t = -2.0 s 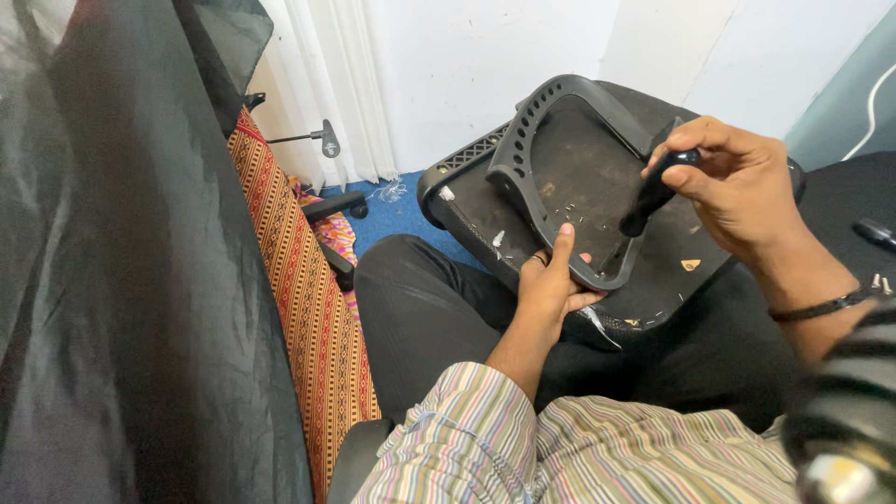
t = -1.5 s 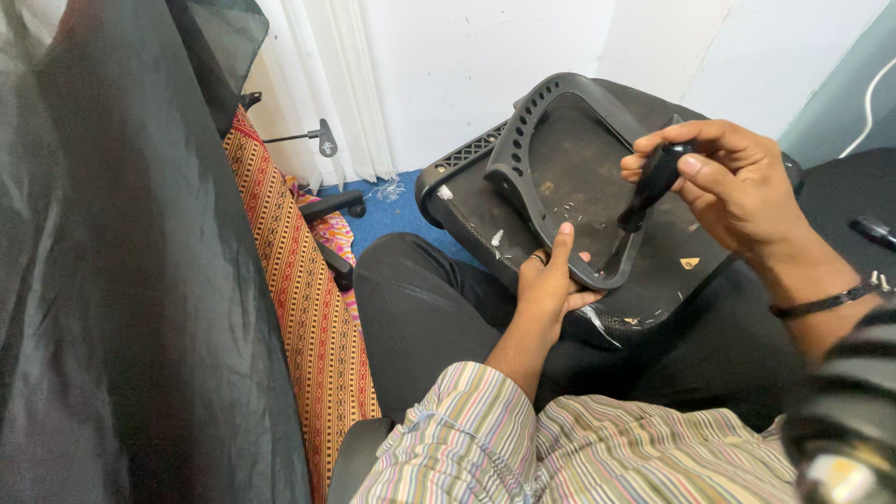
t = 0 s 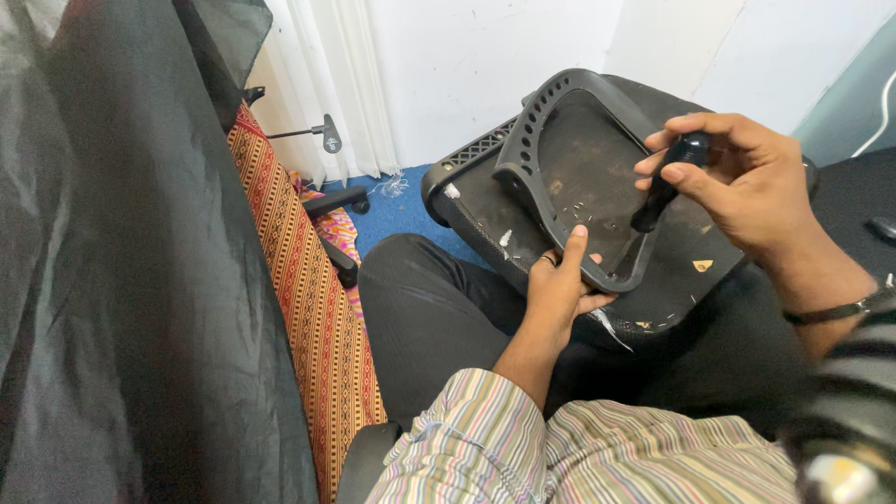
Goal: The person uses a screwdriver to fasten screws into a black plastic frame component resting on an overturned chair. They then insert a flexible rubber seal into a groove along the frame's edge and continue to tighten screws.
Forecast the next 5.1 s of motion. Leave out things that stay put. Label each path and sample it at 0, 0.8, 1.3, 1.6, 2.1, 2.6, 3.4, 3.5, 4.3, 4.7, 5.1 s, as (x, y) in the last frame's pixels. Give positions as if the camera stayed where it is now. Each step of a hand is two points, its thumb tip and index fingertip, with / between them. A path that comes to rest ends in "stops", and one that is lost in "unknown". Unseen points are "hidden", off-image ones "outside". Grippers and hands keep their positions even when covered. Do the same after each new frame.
black-handled screwdriver: (659, 197) (659, 196) (656, 211) (655, 209) (661, 204) (655, 199) (661, 198) (665, 195) (723, 168) (719, 246) (720, 230)
right hand: (671, 174)/(670, 130) (668, 180)/(672, 128) (693, 185)/(683, 161) (680, 185)/(674, 159) (696, 163)/(683, 145) (698, 160)/(682, 130) (683, 163)/(683, 131) (691, 162)/(686, 132) (700, 121)/(704, 117) (616, 275)/(618, 267) (611, 271)/(620, 264)

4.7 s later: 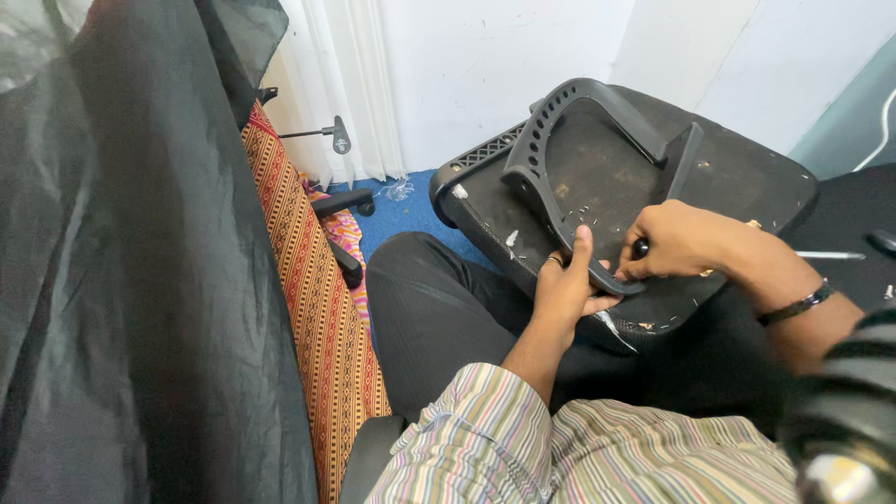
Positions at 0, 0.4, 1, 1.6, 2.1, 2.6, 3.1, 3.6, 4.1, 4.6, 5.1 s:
black-handled screwdriver: (728, 252) (730, 236) (731, 227) (717, 197) (719, 186) (698, 95) (729, 89) (779, 71) (670, 176) (630, 209) (625, 208)
black plastic armrest frame: (538, 183) (540, 186) (543, 186) (542, 187) (542, 185) (524, 148) (532, 46) (679, 159) (674, 256) stops
gray flexible rubber seal strip: hidden hidden hidden hidden hidden hidden hidden (692, 101) (697, 215) (732, 164) (731, 164)
left hand: (583, 230)/(588, 252) (586, 233)/(591, 255) (590, 231)/(594, 251) (589, 231)/(595, 254) (603, 251)/(594, 249) (598, 197)/(602, 199) (543, 148)/(490, 69) (556, 237)/(588, 159) (569, 273)/(620, 222) (593, 261)/(538, 191) (589, 259)/(561, 232)
right hand: (625, 278)/(627, 270) (620, 274)/(628, 268) (621, 278)/(635, 266) (614, 241)/(610, 225) (618, 206)/(613, 195) (664, 109)/(674, 94) (693, 97)/(706, 90) (744, 66)/(754, 66) (634, 200)/(631, 186) (608, 243)/(608, 243) (616, 237)/(618, 234)

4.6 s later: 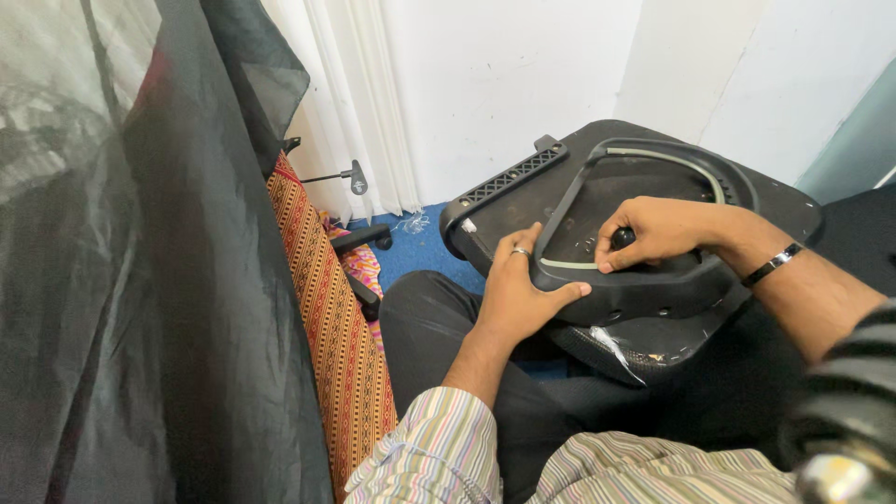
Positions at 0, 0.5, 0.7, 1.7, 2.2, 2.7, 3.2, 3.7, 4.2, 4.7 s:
black-handled screwdriver: (623, 238) (617, 236) (630, 223) (710, 197) (718, 177) (732, 189) (771, 164) (752, 195) (748, 162) (806, 184)
gray flexible rubber seal strip: (717, 193) (715, 194) (701, 213) (684, 214) (695, 193) (712, 208) (730, 189) (717, 234) (693, 232) (662, 135)
left hand: (588, 289)/(533, 223) (584, 288)/(557, 261) (576, 259)/(558, 248) (554, 239)/(555, 239) (555, 234)/(560, 235) (552, 223)/(557, 220) (555, 234)/(559, 226) (562, 249)/(555, 239) (570, 214)/(564, 194) (519, 207)/(528, 204)
right hand: (603, 271)/(604, 271) (611, 265)/(612, 262) (616, 251)/(623, 248) (700, 223)/(696, 212) (710, 199)/(704, 188) (728, 216)/(727, 193) (754, 166)/(776, 160) (747, 213)/(740, 194) (719, 169)/(763, 121) (791, 118)/(805, 112)

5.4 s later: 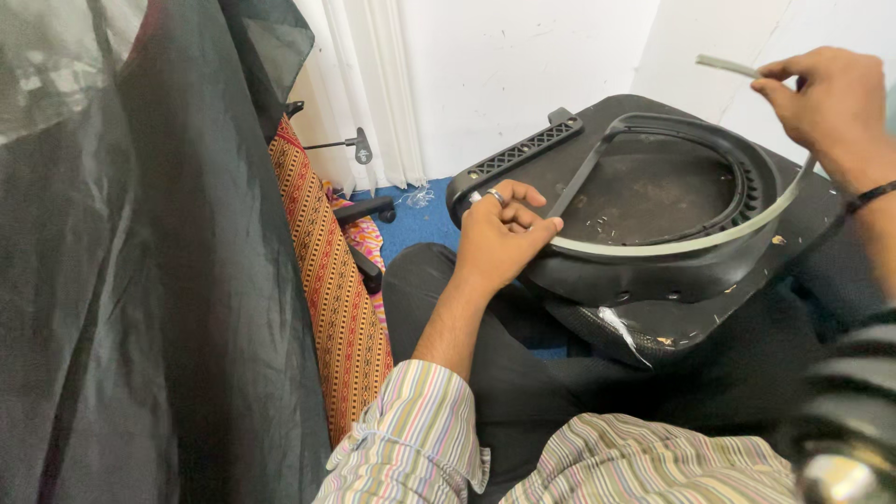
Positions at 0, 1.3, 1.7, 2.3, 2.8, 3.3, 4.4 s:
black plastic armrest frame: (676, 270) (676, 270) (679, 303) (689, 320) stops
gray flexible rubber seal strip: (763, 220) (733, 219) (732, 231) (729, 234) (734, 233) (730, 233) (726, 236)
left hand: (555, 223)/(538, 207) (599, 164)/(592, 163) (615, 142)/(582, 139) (625, 140)/(608, 147) (625, 145)/(617, 153) (624, 145)/(614, 153) (641, 139)/(603, 141)
right hand: (764, 89)/(774, 78) (685, 144)/(669, 133) (687, 147)/(669, 136) (682, 149)/(671, 138) (676, 153)/(669, 143) (677, 152)/(669, 142) (687, 163)/(682, 149)

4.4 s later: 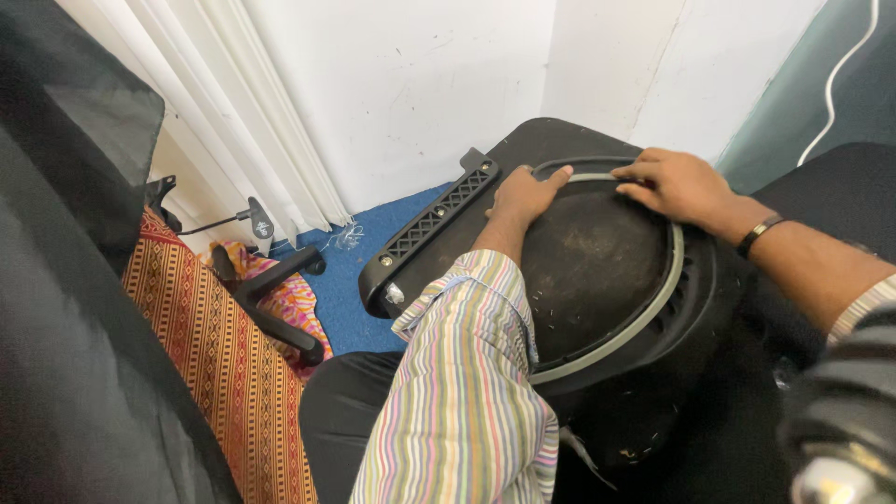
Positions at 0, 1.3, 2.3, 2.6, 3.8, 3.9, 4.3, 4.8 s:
black-handled screwdriver: hidden (748, 208) (693, 214) (679, 241) (638, 303) (636, 301) (632, 300) (751, 201)
black plastic armrest frame: (651, 361) (651, 362) (629, 336) (629, 336) (629, 336) (624, 340) (623, 341) (624, 329)
gray flexible rubber seal strip: (676, 272) (681, 269) (680, 267) (667, 293) (671, 312) (669, 311) (668, 307) (677, 264)
left hand: (568, 173)/(529, 172) (567, 169)/(515, 160) (654, 312)/(618, 294) (586, 346)/(559, 334) (484, 368)/(486, 311) (480, 371)/(465, 326) (485, 364)/(495, 353) (521, 375)/(484, 351)
right hand: (622, 196)/(613, 178) (665, 185)/(677, 182) (681, 258)/(675, 251) (669, 285)/(669, 280) (594, 350)/(607, 346) (596, 349)/(608, 345) (593, 346)/(606, 342) (657, 182)/(674, 185)

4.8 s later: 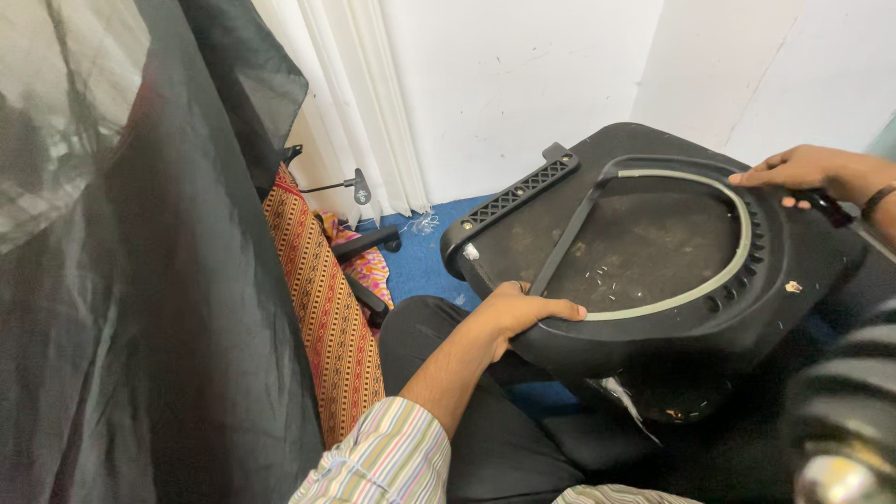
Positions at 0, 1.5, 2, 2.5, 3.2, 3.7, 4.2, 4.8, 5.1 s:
black-handled screwdriver: (833, 211) hidden hidden hidden (797, 254) hidden hidden (736, 260) (658, 290)
black plastic armrest frame: (679, 329) (698, 224) (643, 166) (585, 222) (582, 239) (578, 239) stops
gray flexible rubber seal strip: (742, 252) (752, 151) hidden hidden hidden hidden hidden hidden hidden
left hand: (579, 310)/(544, 301) (572, 245)/(554, 195) (553, 248)/(582, 200) (585, 322)/(609, 283) (568, 248)/(527, 226) (612, 290)/(592, 318) (605, 293)/(594, 333) (643, 333)/(605, 322) (649, 349)/(564, 302)
right hand: (733, 184)/(752, 191) (765, 80)/(797, 41) (797, 146)/(796, 104) (800, 212)/(777, 157) (791, 310)/(751, 281) (761, 231)/(741, 218) (675, 274)/(669, 260) (623, 295)/(624, 286) (648, 328)/(638, 323)

